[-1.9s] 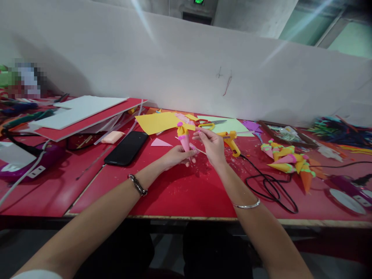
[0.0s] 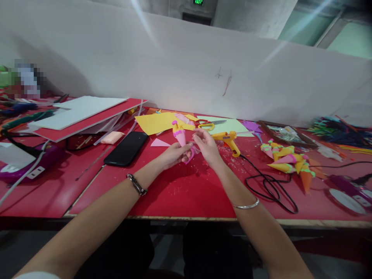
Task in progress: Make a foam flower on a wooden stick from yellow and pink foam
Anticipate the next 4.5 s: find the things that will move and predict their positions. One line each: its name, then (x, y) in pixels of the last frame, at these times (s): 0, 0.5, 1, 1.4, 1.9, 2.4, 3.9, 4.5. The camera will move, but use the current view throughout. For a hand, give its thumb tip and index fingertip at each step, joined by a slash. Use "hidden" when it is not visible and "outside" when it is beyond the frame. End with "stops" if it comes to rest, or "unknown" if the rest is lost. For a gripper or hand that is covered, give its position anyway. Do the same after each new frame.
left hand: (194, 144)/(192, 151) (187, 137)/(189, 144) (188, 137)/(186, 148) (189, 137)/(196, 146) (189, 138)/(194, 146) (188, 137)/(194, 144) (189, 138)/(193, 145) (199, 151)/(196, 157)
right hand: (194, 136)/(193, 130) (195, 137)/(190, 134) (187, 142)/(185, 141) (201, 132)/(195, 138) (197, 134)/(195, 133) (197, 135)/(193, 131) (200, 133)/(199, 132) (202, 132)/(197, 129)

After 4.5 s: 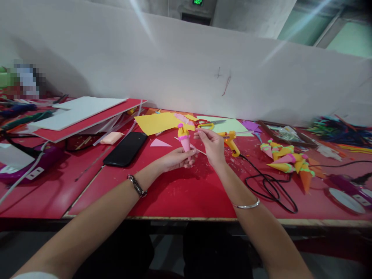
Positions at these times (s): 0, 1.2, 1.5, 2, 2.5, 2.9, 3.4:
pink cone with yellow foam flower top: (184, 138) (186, 140) (186, 140) (186, 140) (186, 141) (184, 151) (187, 142)
thin wooden stick: (194, 147) (179, 141) (178, 141) (179, 141) (177, 139) (175, 136) (175, 131)
left hand: (198, 151)/(196, 157) (199, 155)/(196, 161) (199, 156)/(196, 162) (200, 157)/(195, 162) (189, 151)/(191, 151) (185, 151)/(187, 149) (188, 154)/(192, 153)
right hand: (201, 132)/(197, 129) (192, 137)/(190, 131) (190, 139)/(188, 132) (191, 138)/(186, 134) (185, 153)/(182, 131) (179, 158)/(175, 140) (182, 151)/(179, 143)

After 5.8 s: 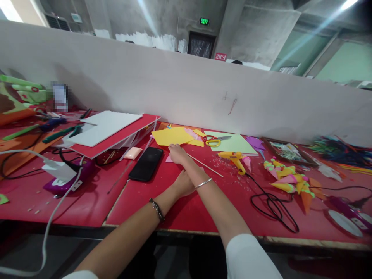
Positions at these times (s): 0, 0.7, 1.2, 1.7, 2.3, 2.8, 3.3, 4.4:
yellow sheet: (172, 136) (210, 142) (234, 191) (206, 212) (206, 213) (210, 202) (210, 199) (209, 199)
left hand: (203, 181)/(205, 174) (159, 159)/(151, 148) (197, 182)/(201, 173) (186, 218)/(196, 191) (195, 253)/(204, 209) (196, 220)/(203, 219) (189, 205)/(185, 188) (185, 210)/(192, 202)
right hand: (170, 153)/(167, 151) (232, 164)/(236, 146) (266, 214)/(264, 210) (236, 212)/(232, 209) (242, 222)/(240, 217) (232, 222)/(225, 219) (226, 206)/(233, 218) (226, 204)/(232, 214)

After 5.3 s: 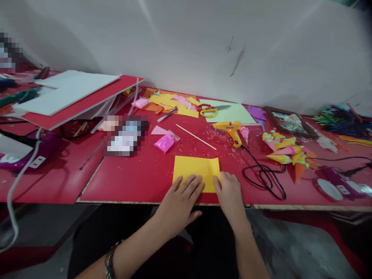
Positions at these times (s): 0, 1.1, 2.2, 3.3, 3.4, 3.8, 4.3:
left hand: (202, 211)/(205, 184) (161, 208)/(175, 191) (198, 214)/(210, 190) (201, 220)/(210, 190) (198, 219)/(208, 190) (170, 218)/(183, 191) (164, 215)/(179, 191)
right hand: (216, 177)/(218, 182) (219, 177)/(221, 172) (220, 176)/(216, 169) (219, 172)/(214, 167) (219, 172)/(215, 167) (220, 173)/(215, 166) (189, 204)/(181, 191)

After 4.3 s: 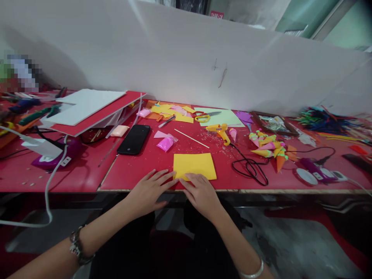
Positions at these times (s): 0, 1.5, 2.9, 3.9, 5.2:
yellow sheet: (194, 166) (195, 171) (179, 184) (190, 168) (185, 167)
left hand: (167, 200)/(178, 180) (167, 187)/(175, 156) (184, 169)/(183, 172) (172, 148)/(176, 134) (172, 137)/(164, 151)
right hand: (186, 189)/(180, 180) (214, 179)/(208, 175) (175, 183)/(181, 167) (208, 156)/(209, 166) (217, 151)/(218, 165)

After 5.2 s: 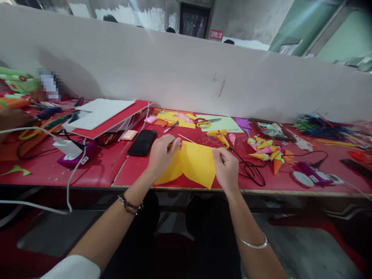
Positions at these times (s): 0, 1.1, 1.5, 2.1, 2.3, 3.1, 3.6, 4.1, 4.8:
yellow sheet: (189, 164) (195, 159) (223, 160) (201, 169) (198, 168) (193, 166) (190, 166) stops
yellow half sheet: hidden hidden (168, 152) (168, 136) stops
left hand: (179, 138)/(172, 150) (170, 143)/(168, 156) (155, 139)/(156, 149) (162, 144)/(155, 137) (180, 163)/(183, 149) (186, 179)/(188, 161) (189, 174)/(187, 152) (189, 175)/(187, 153) (188, 176)/(188, 160)
right hand: (216, 150)/(217, 162) (222, 152)/(217, 153) (241, 150)/(235, 151) (212, 155)/(210, 158) (210, 154)/(209, 152) (202, 167)/(201, 169) (191, 162)/(194, 165) stops

